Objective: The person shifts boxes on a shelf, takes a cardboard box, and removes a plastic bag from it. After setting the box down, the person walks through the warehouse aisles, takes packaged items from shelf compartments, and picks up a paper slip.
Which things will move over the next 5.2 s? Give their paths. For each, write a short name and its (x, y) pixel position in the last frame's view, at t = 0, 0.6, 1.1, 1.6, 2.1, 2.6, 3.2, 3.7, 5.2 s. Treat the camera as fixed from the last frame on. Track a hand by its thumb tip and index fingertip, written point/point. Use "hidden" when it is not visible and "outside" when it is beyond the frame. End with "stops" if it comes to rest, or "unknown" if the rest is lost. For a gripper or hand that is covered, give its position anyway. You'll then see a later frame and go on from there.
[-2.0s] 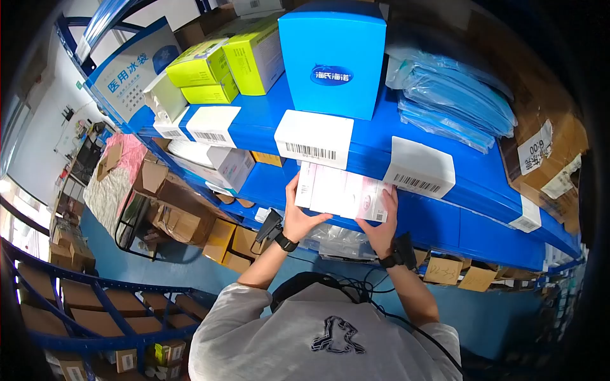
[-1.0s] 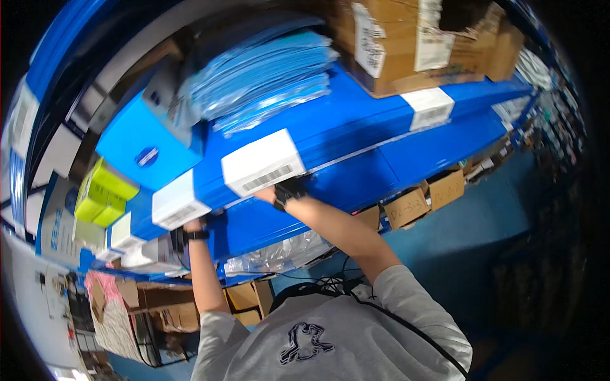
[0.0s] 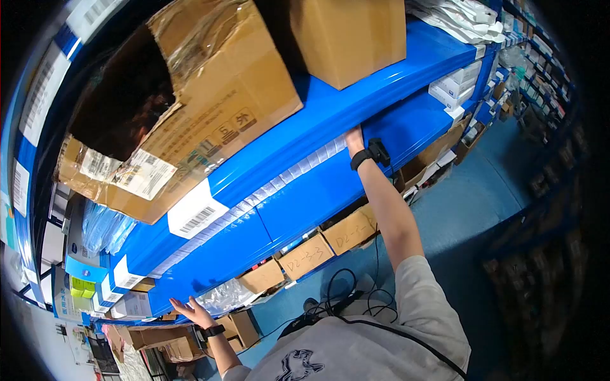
white box with QR code: hidden (413, 89) (413, 89) (409, 92) (406, 94) (403, 96) (389, 122) (384, 140) (384, 140)
left hand: (188, 297)/(168, 298) (279, 222)/(256, 197) (302, 186)/(289, 157) (359, 184)/(345, 158) (345, 169)/(327, 160) (349, 169)/(331, 157) (349, 169)/(332, 157) (347, 169)/(329, 158) (346, 172)/(326, 161)
right hand: (344, 121)/(344, 112) (318, 147)/(322, 122) (388, 141)/(397, 118) (427, 114)/(431, 95) (420, 116)/(417, 102) (402, 89)/(407, 71) (403, 130)/(402, 104) (386, 85)/(375, 76) (319, 87)/(311, 83)

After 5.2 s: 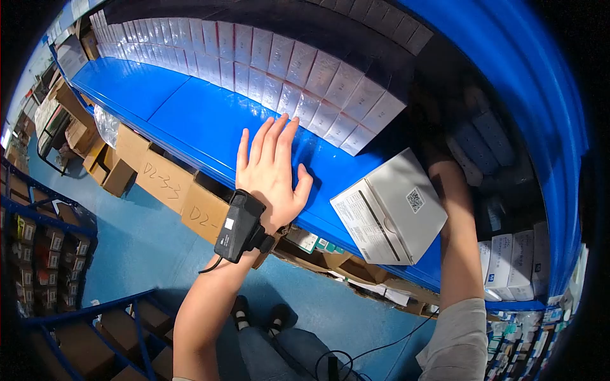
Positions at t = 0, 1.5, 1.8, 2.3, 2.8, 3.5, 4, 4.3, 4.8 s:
white box with QR code: (391, 210) (405, 219) (456, 201) (471, 190) (479, 202) (504, 244) stops
left hand: (297, 166)/(293, 118) (298, 164)/(293, 120) (297, 163)/(294, 120) (298, 163)/(299, 120) (297, 163)/(297, 120) (298, 168)/(294, 125) (299, 336)/(302, 310) outside/(318, 380) outside/(236, 372)
right hand: (411, 97)/(410, 84) (410, 251)/(440, 199) (465, 217)/(480, 187) (474, 203)/(486, 176) (490, 206)/(497, 184) (480, 371)/(497, 355) outside unknown

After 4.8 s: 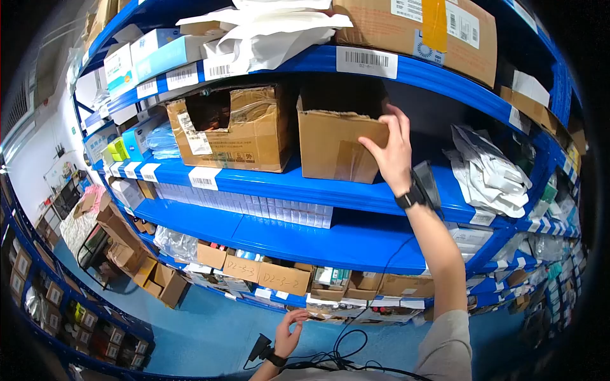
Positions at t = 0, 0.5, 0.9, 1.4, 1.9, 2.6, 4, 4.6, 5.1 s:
plain open cardboard box: (341, 140) (351, 156) (349, 217) (346, 230) (315, 258) (289, 289) (294, 287) (247, 294) (205, 287)
clear plastic wrapper: hidden hidden (353, 231) (352, 252) (343, 262) (294, 298) (286, 300) (257, 311) (224, 296)
left hand: (301, 321)/(303, 311) (301, 318)/(302, 307) (299, 316)/(287, 295) (303, 323)/(299, 311) (283, 337)/(278, 318) (292, 347)/(280, 334) (283, 343)/(260, 329) (252, 346)/(247, 336) (224, 330)/(226, 330)
right hand: (364, 137)/(381, 118) (384, 134)/(400, 124) (376, 312)/(386, 314) (376, 329)/(377, 336) (349, 351)/(340, 351) (318, 335)/(311, 326) (303, 302)/(304, 297) (298, 244)/(296, 228) (353, 127)/(350, 121)

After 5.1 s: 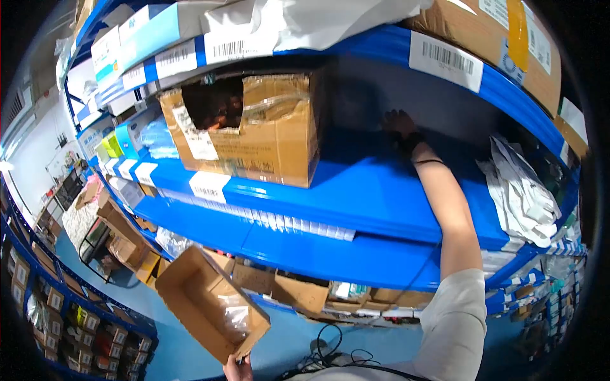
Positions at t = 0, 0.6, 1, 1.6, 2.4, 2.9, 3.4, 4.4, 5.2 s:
plain open cardboard box: (213, 303) (204, 293) (209, 288) (200, 297) (231, 304) (256, 317) (241, 315) (105, 338) (106, 284)
clear plastic wrapper: (234, 316) (226, 301) (233, 296) (226, 305) (230, 319) hidden hidden (112, 339) (108, 291)
translucent plastic bag with white contents: (357, 105) (371, 109) (388, 113) (358, 111) (358, 121) (358, 121) (358, 121) hidden hidden
left hand: (235, 353)/(237, 353) (229, 340)/(231, 341) (229, 336)/(232, 338) (225, 343)/(227, 349) (243, 365)/(218, 352) (269, 368)/(240, 360) (257, 365)/(230, 360) (125, 353)/(122, 356) (103, 312)/(103, 307)
right hand: (385, 127)/(381, 119) (385, 115)/(382, 110) (413, 103)/(415, 92) (362, 103)/(350, 101) (284, 354)/(268, 347) (255, 345)/(242, 331) (250, 334)/(247, 329) (113, 293)/(111, 295) (108, 256)/(107, 256)

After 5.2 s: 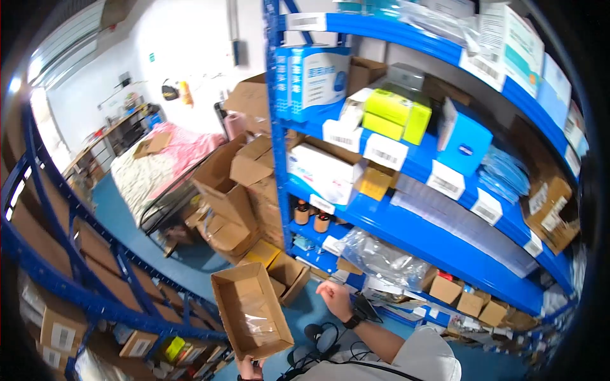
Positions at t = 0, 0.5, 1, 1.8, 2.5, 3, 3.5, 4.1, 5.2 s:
plain open cardboard box: (252, 311) (271, 272) (274, 260) (275, 269) (374, 300) (388, 299) (413, 314) (482, 368) hidden
clear plastic wrapper: (257, 322) (281, 285) (284, 274) (275, 274) (332, 290) (385, 300) (442, 346) (480, 374) (523, 372)
bright blue box with oval logo: (463, 141) (463, 141) (465, 137) (448, 126) (448, 126) (448, 126) (448, 126) (448, 126) hidden
left hand: (250, 357)/(244, 345) (262, 319)/(262, 316) (264, 309)/(263, 302) (243, 308)/(246, 302) (318, 311)/(319, 291) (326, 319)/(329, 302) (369, 307)/(370, 305) outside/(483, 372) (521, 371)/(521, 376)
right hand: (322, 290)/(320, 290) (439, 219)/(450, 205) (454, 132)/(470, 118) (375, 237)/(372, 216) (411, 327)/(422, 311) (437, 298)/(444, 283) (442, 340)/(446, 339) outside unknown

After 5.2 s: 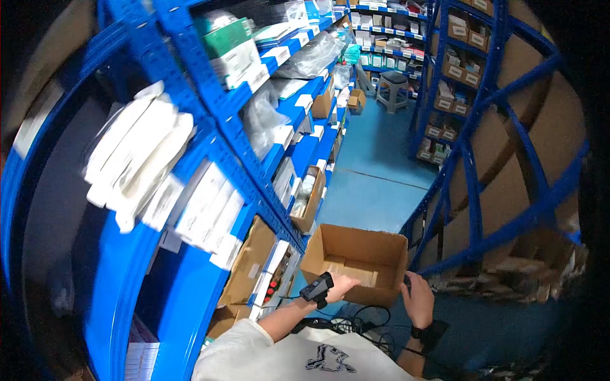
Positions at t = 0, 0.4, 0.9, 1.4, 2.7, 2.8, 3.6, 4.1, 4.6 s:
plain open cardboard box: (355, 264) (369, 169) (361, 108) (345, 100) (335, 120) (336, 118) (340, 131) (341, 168) (360, 247)
clear plastic wrapper: (353, 274) (372, 178) hidden hidden hidden hidden hidden hidden (368, 241)
left hand: (343, 291)/(357, 284) (371, 190)/(379, 185) (357, 136)/(358, 137) (360, 107)/(358, 106) (355, 119)/(348, 119) (355, 116)/(348, 117) (358, 127)/(353, 131) (362, 161)/(354, 165) (388, 229)/(377, 233)
right hand: (403, 283)/(409, 272) (401, 165)/(399, 152) (374, 101)/(370, 96) (357, 68)/(353, 67) (285, 40)/(275, 30) (283, 43)/(274, 36) (297, 42)/(288, 36) (332, 99)/(325, 99) (331, 172)/(327, 178)

